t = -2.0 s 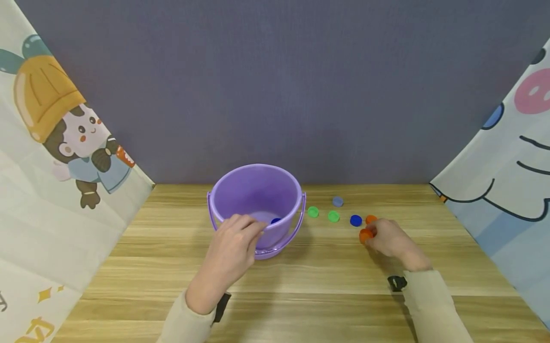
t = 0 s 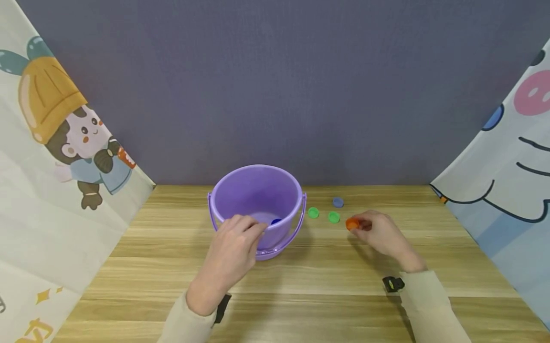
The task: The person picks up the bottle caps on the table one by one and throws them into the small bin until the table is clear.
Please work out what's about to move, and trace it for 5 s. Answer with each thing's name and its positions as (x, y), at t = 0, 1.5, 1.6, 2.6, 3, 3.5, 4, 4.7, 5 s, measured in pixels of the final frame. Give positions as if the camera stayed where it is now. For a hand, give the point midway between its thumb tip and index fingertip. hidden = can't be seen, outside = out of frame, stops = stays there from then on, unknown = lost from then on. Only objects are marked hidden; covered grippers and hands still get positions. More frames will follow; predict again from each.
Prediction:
orange bottle cap: (352, 224) (345, 221) (345, 221) (338, 220) (333, 217) (325, 209) (319, 202) (308, 197) (302, 196)
right hand: (356, 227) (348, 225) (349, 224) (340, 224) (336, 221) (328, 212) (320, 207) (309, 200) (304, 198)

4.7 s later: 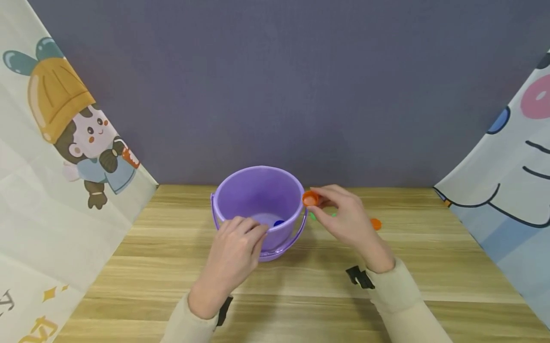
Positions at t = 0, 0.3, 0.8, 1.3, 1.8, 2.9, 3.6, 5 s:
orange bottle cap: (311, 199) (306, 198) (299, 195) (293, 194) (289, 195) hidden hidden hidden
right hand: (312, 201) (307, 200) (298, 198) (294, 197) (289, 197) (294, 194) (307, 197) (336, 200)

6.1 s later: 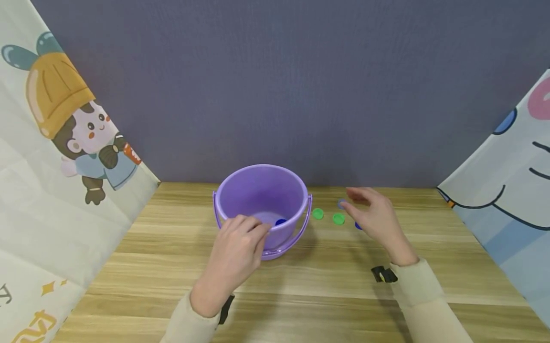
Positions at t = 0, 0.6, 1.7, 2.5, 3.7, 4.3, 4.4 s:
dark blue bottle cap: (358, 225) (358, 225) (358, 225) (358, 225) (349, 251) stops
left hand: (269, 232) (265, 238) (259, 246) (266, 240) unknown
right hand: (348, 198) (352, 207) (358, 224) (360, 224) (359, 250) stops

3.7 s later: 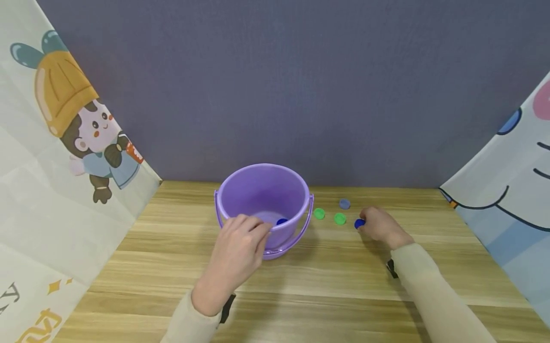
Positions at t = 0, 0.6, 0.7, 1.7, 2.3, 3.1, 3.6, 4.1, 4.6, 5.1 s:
dark blue bottle cap: (359, 224) (359, 224) (359, 224) (361, 213) (361, 214) (358, 211) (356, 212) (352, 215) (347, 213) (344, 209)
right hand: (364, 228) (364, 227) (364, 226) (363, 218) (362, 219) (358, 217) (356, 217) (354, 219) (349, 217) (346, 213)

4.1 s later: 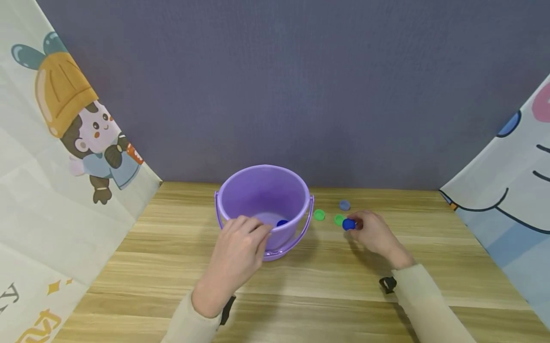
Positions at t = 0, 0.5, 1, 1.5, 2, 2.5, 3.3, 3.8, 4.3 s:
dark blue bottle cap: (349, 224) (344, 222) (340, 218) (338, 213) (336, 209) (332, 204) (325, 199) (317, 197) (310, 194)
right hand: (352, 226) (348, 224) (344, 220) (342, 216) (338, 212) (335, 207) (327, 203) (320, 200) (313, 197)

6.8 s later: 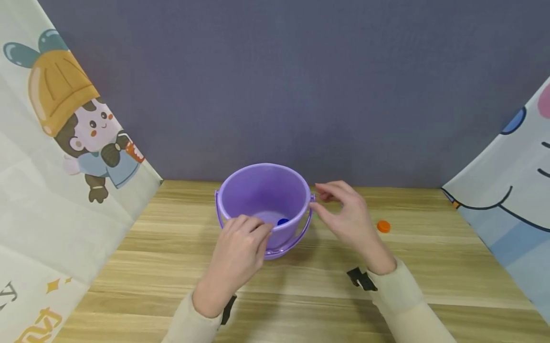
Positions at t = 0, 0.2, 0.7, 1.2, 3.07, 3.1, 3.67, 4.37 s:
right hand: (316, 198) (321, 199) (330, 204) (339, 206) (377, 201) (377, 201) (379, 204) (382, 208)

